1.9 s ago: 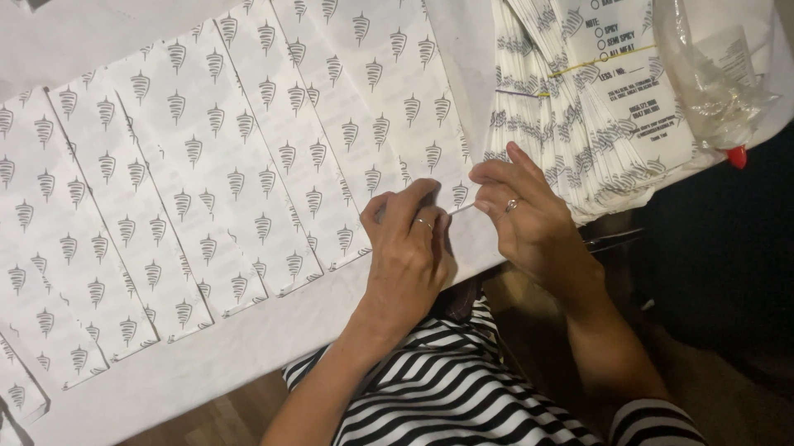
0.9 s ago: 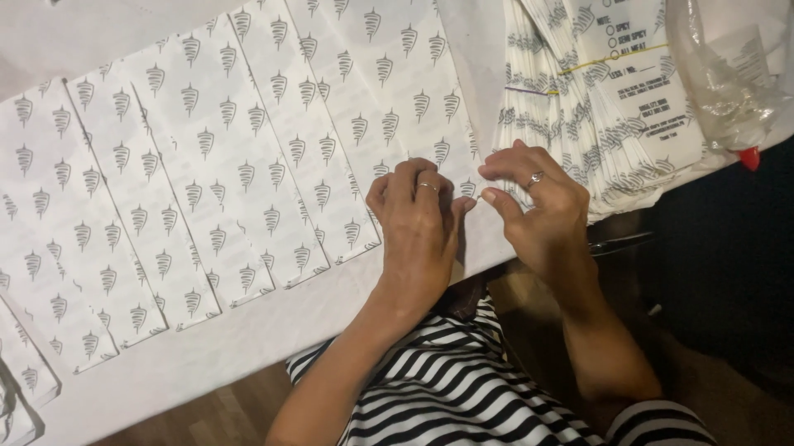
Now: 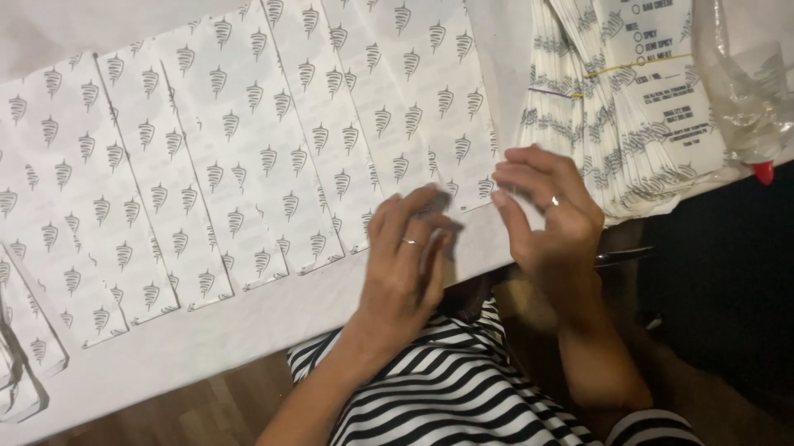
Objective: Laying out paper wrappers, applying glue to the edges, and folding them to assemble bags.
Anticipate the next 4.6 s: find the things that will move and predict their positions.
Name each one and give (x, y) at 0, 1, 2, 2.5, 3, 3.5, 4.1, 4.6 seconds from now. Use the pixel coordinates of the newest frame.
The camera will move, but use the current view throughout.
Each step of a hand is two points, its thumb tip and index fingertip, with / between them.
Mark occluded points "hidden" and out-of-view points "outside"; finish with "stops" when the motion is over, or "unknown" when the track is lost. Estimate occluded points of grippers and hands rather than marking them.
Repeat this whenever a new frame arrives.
left hand: (449, 231)/(454, 226) (410, 231)/(403, 234) (420, 219)/(402, 223) (394, 226)/(397, 220) (351, 255)/(352, 233) (353, 257)/(350, 247) stops
right hand: (489, 191)/(490, 179) (436, 215)/(440, 218) (435, 203)/(432, 198) (419, 209)/(427, 194) (402, 222)/(390, 201) (373, 246)/(371, 232) (376, 254)/(377, 238) (383, 248)/(384, 241)

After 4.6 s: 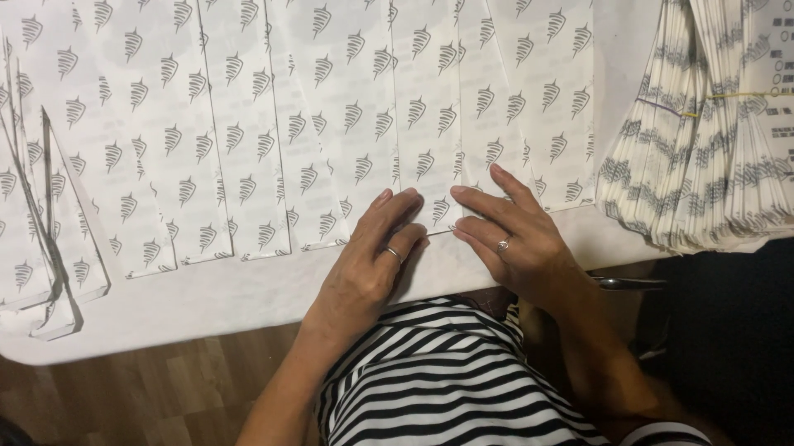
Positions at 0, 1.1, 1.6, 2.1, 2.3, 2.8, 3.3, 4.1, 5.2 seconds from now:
white printed paper wrapper: (428, 105) (427, 103) (426, 103) (424, 104) (421, 102) (422, 101) (418, 91) stops
left hand: (428, 236)/(421, 226) (425, 226)/(419, 228) (422, 219)/(416, 227) (415, 221)/(411, 222) (419, 215)/(412, 213) (415, 214)/(410, 209) (378, 240)/(381, 228) (368, 236)/(359, 232) (358, 217)/(359, 222)
right hand: (454, 230)/(458, 224) (457, 220)/(461, 224) (452, 211)/(464, 220) (450, 205)/(462, 205) (450, 204)/(459, 204) (431, 208)/(452, 198) (429, 215)/(428, 210) (392, 231)/(397, 226) (395, 210)/(402, 209)

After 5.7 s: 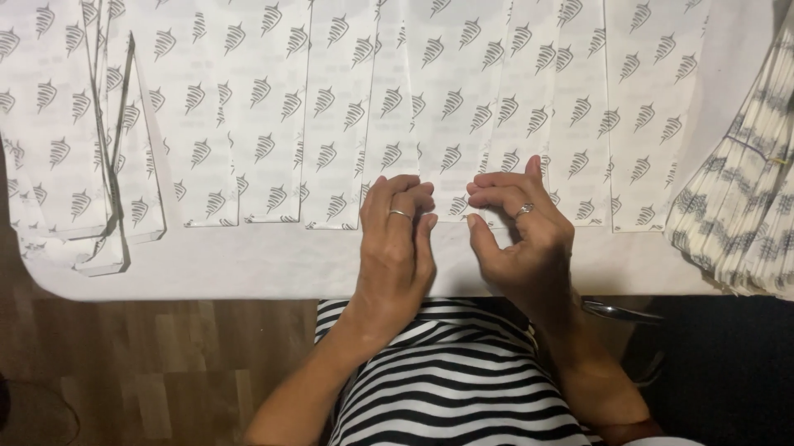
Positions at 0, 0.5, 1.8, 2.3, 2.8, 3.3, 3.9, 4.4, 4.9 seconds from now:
white printed paper wrapper: (337, 104) (337, 104) (337, 104) (337, 104) (337, 104) (337, 104) (337, 104) (342, 85) (343, 85)
left hand: (433, 211)/(430, 205) (421, 225)/(422, 211) (386, 223)/(376, 219) (388, 210)/(378, 217) (375, 209)/(369, 211) (380, 205)/(374, 196) (341, 224)/(340, 212) (325, 224)/(323, 216) (326, 219)/(320, 213)
right hand: (466, 211)/(470, 207) (470, 205)/(466, 203) (415, 222)/(421, 222) (414, 210)/(423, 221) (406, 208)/(416, 208) (411, 209)/(417, 200) (389, 209)/(389, 209) (349, 221)/(354, 214) (354, 221)/(360, 219)

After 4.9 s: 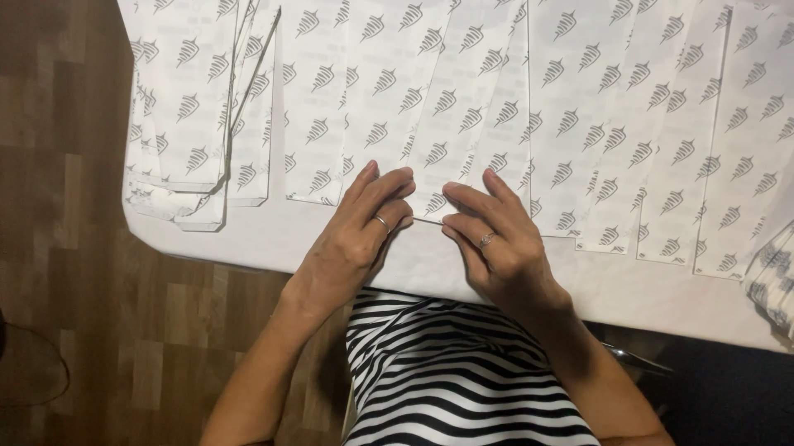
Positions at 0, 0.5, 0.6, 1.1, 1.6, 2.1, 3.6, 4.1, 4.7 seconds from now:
left hand: (414, 218)/(408, 212) (418, 206)/(406, 212) (416, 205)/(404, 209) (404, 200)/(407, 200) (412, 204)/(407, 199) (377, 222)/(379, 211) (357, 189)/(347, 191) (356, 191)/(348, 186) (354, 188)/(347, 177)
right hand: (441, 225)/(445, 224) (444, 214)/(451, 222) (444, 214)/(452, 221) (442, 211)/(447, 207) (427, 210)/(440, 200) (429, 210)/(429, 198) (385, 199)/(396, 207) (380, 197)/(394, 205) (369, 195)/(382, 182)

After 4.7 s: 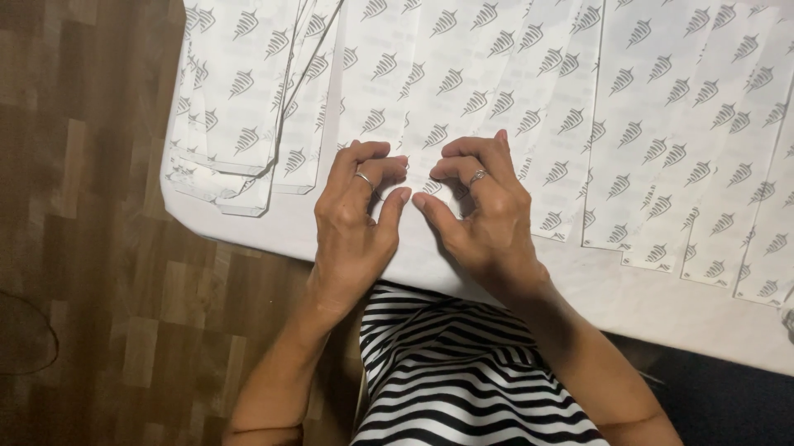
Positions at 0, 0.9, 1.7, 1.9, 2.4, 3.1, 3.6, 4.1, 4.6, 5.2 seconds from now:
white printed paper wrapper: (381, 69) (381, 69) (385, 71) (384, 73) (385, 73) (388, 74) (384, 70) (379, 59) (366, 53) (366, 53)
left hand: (405, 185)/(401, 173) (404, 183)/(405, 174) (349, 194)/(347, 175) (344, 192)/(338, 182) (343, 179)/(336, 187) (331, 173)/(324, 171) (340, 174)/(325, 165) (326, 173)/(328, 170) (354, 205)/(348, 194) (546, 366)/(553, 351)
right hand: (420, 193)/(434, 181) (417, 189)/(435, 181) (371, 201)/(377, 191) (372, 203)/(378, 197) (377, 187)/(387, 196) (376, 180)/(384, 173) (381, 184)/(378, 178) (378, 187)/(382, 184) (399, 226)/(396, 206) (622, 387)/(604, 374)

